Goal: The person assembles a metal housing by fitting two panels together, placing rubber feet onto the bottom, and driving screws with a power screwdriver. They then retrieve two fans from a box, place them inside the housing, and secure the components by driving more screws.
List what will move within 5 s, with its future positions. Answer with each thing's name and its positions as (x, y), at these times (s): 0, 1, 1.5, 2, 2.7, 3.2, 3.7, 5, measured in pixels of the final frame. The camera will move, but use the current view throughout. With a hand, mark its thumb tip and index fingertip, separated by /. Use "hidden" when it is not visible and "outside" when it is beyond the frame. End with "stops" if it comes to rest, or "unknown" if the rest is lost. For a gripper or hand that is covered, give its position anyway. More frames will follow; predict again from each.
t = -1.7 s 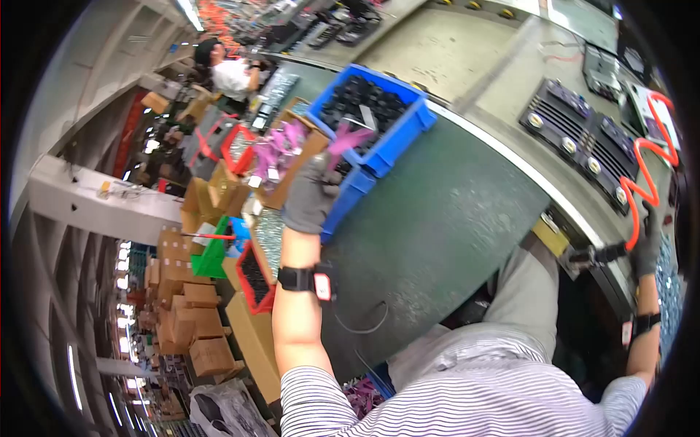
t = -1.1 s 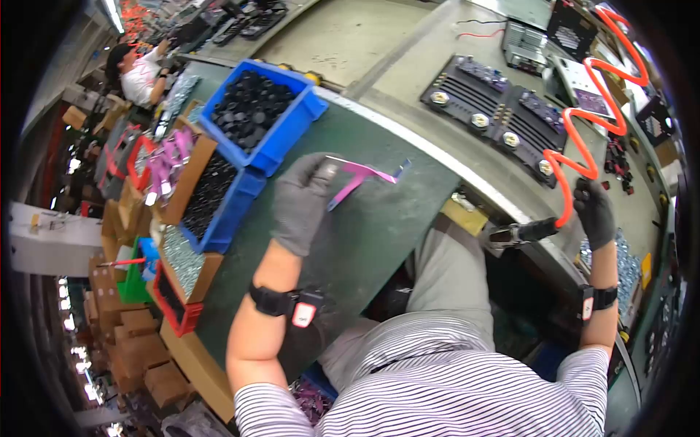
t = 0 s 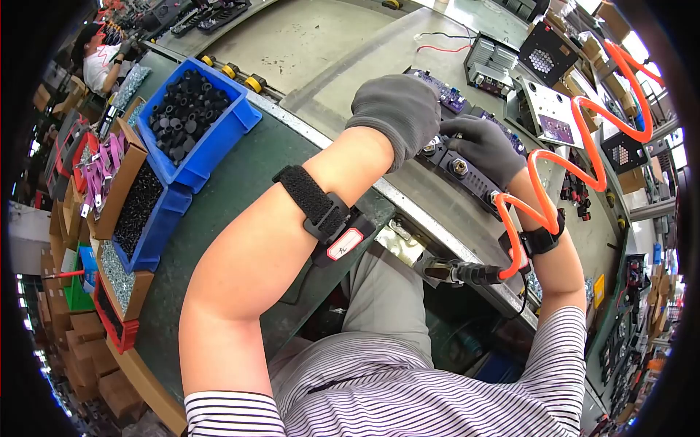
pink-sleeved metal strip: hidden hidden hidden hidden (275, 215) (286, 202) (456, 188) hidden
left hand: (423, 113)/(421, 110) (426, 110)/(421, 104) (425, 109)/(418, 105) (416, 109)/(414, 108) (240, 245)/(237, 234) (263, 224)/(257, 217) (443, 171)/(433, 161) (510, 180)/(500, 171)
right hand: (452, 143)/(439, 128) (424, 140)/(421, 132) (429, 140)/(428, 133) (422, 136)/(424, 131) (437, 137)/(440, 140) (537, 221)/(525, 205) (533, 226)/(526, 211) (506, 193)/(514, 189)

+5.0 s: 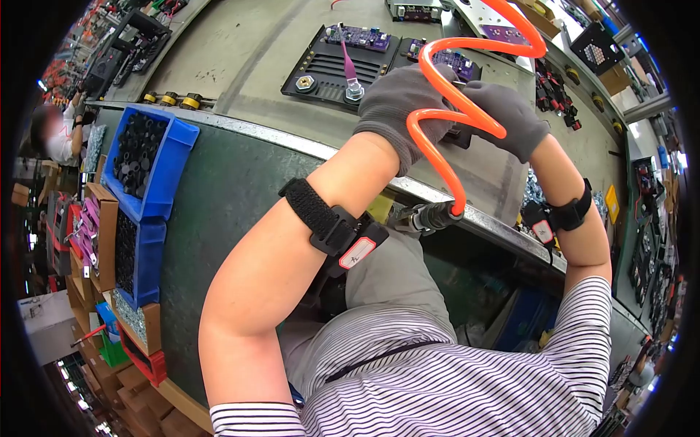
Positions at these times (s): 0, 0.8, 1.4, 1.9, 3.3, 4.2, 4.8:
pneumatic screwdriver with orange hose: (424, 217) (424, 217) (422, 226) (541, 93) (537, 71) (524, 64) (517, 63)
left hand: (450, 99)/(437, 93) (323, 157)/(315, 120) (346, 170)/(343, 131) stops
right hand: (459, 116)/(469, 109) (473, 191)/(464, 162) (410, 244)/(413, 213) (527, 91)/(516, 78) (539, 47)/(542, 28) (515, 54)/(517, 18) (522, 75)/(511, 31)

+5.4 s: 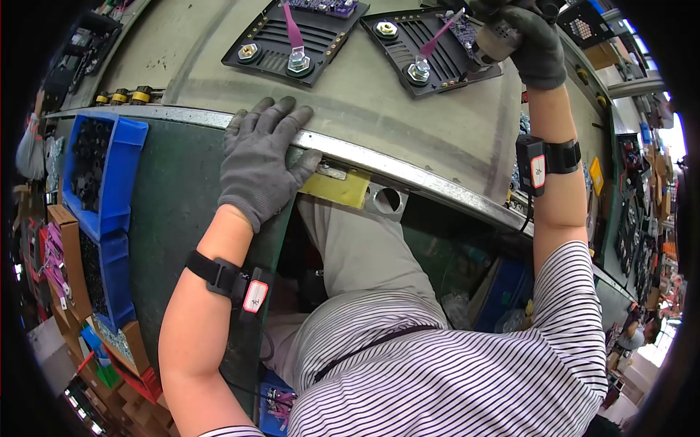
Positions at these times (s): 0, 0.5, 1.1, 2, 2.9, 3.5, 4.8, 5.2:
pneumatic screwdriver with orange hose: (514, 26) (528, 176) (372, 213) (372, 175) stops
black front panel with circuit board: (431, 51) (436, 48) (436, 48) (376, 52) (348, 38) stops
red and black switches: hidden hidden hidden hidden (532, 77) (489, 91) (422, 107) (422, 107)
left hand: (313, 154)/(305, 108) (310, 152)/(305, 109) (313, 157)/(291, 101) (292, 114)/(272, 78) (333, 150)/(335, 113) (325, 142)/(334, 108) (326, 180)/(299, 110) (333, 182)/(307, 122)
right hand: (512, 18)/outside (462, 204)/(474, 143) (393, 224)/(383, 176) (421, 102)/(428, 85) (526, 88)/(533, 81) (490, 108)/(488, 86) (597, 359)/(602, 359) (596, 356)/(597, 365)

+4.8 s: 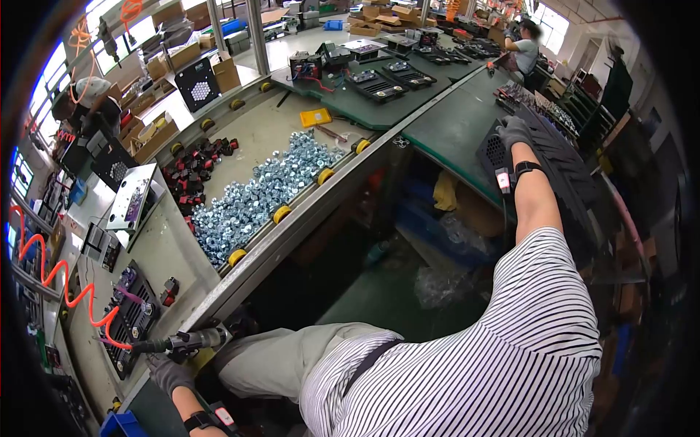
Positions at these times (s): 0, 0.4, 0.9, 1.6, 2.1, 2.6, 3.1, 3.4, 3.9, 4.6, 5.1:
dark gray L-shaped housing panel: (498, 151) (494, 149) (469, 142) (393, 103) (175, 298) outside outside (187, 430) outside (191, 424) (188, 434)
dark gray L-shaped housing panel: hidden hidden hidden (400, 40) (54, 224) hidden outside outside outside outside outside
left hand: (189, 360)/(151, 348) (189, 358)/(157, 349) (183, 360)/(154, 354) (186, 363)/(149, 346) (176, 375)/(161, 366) outside outside unknown
right hand: (499, 131)/(504, 122) (492, 135)/(509, 129) (463, 125)/(480, 112) (409, 123)/(416, 110) (249, 301)/(232, 264) outside outside (181, 396)/(180, 399) (181, 396)/(164, 396) (140, 433)/(150, 428) (167, 425)/(175, 421)

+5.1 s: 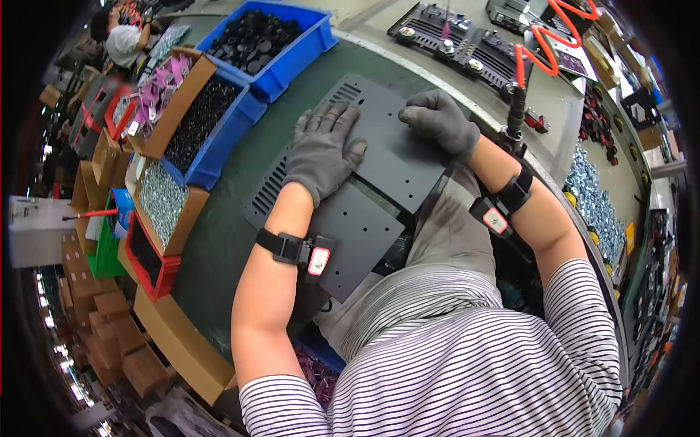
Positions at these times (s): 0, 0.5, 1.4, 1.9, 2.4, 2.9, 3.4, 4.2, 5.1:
dark gray L-shaped housing panel: (385, 142) (412, 144) (476, 216) (476, 225) (478, 224) (475, 220) (442, 151) (446, 144) (378, 142)
dark gray L-shaped housing panel: (339, 232) (339, 232) (339, 232) (339, 232) (339, 232) (339, 232) (339, 232) (339, 232) (317, 209)
left hand: (362, 142)/(355, 108) (393, 138)/(391, 98) (426, 218)/(450, 181) (419, 241)/(441, 208) (433, 226)/(440, 203) (438, 242)/(440, 215) (421, 178)/(407, 148) (409, 171)/(429, 118) (365, 284)/(357, 252)
right hand: (407, 116)/(410, 126) (463, 176)/(454, 184) (521, 189)/(521, 167) (524, 169)/(522, 153) (523, 169)/(519, 155) (478, 230)/(462, 183) (448, 161)/(447, 111) (453, 149)/(449, 114) (449, 163)/(453, 143)

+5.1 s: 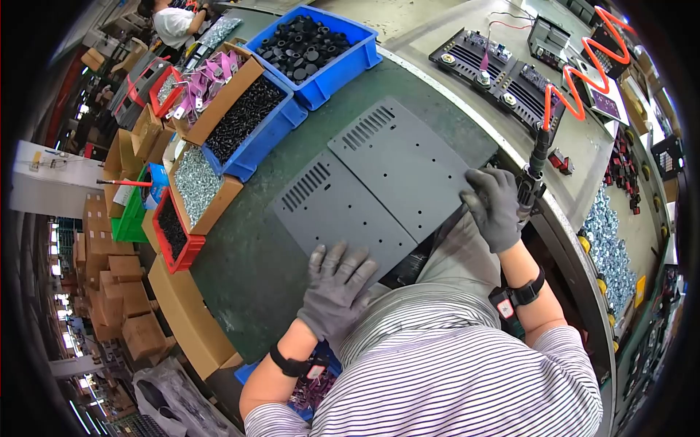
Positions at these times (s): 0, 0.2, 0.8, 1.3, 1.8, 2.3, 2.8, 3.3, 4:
dark gray L-shaped housing panel: (402, 166) (396, 166) (364, 157) stops
handful of black rubber feet: hidden hidden hidden hidden (299, 63) (306, 55) (309, 44) (323, 172) (353, 186)
left hand: (372, 293)/(369, 263) (377, 294)/(374, 258) (273, 215)/(262, 190) (269, 214)/(259, 190) (270, 214)/(261, 190) (273, 215)/(262, 192) (271, 216)/(260, 193) (267, 211)/(249, 189) (343, 210)/(333, 167)
right hand: (468, 193)/(474, 175) (451, 181)/(449, 162) (328, 65)/(339, 55) (299, 84)/(300, 50) (304, 85)/(298, 53) (309, 72)/(308, 56) (303, 48)/(302, 43) (330, 183)/(321, 177) (392, 200)/(376, 145)

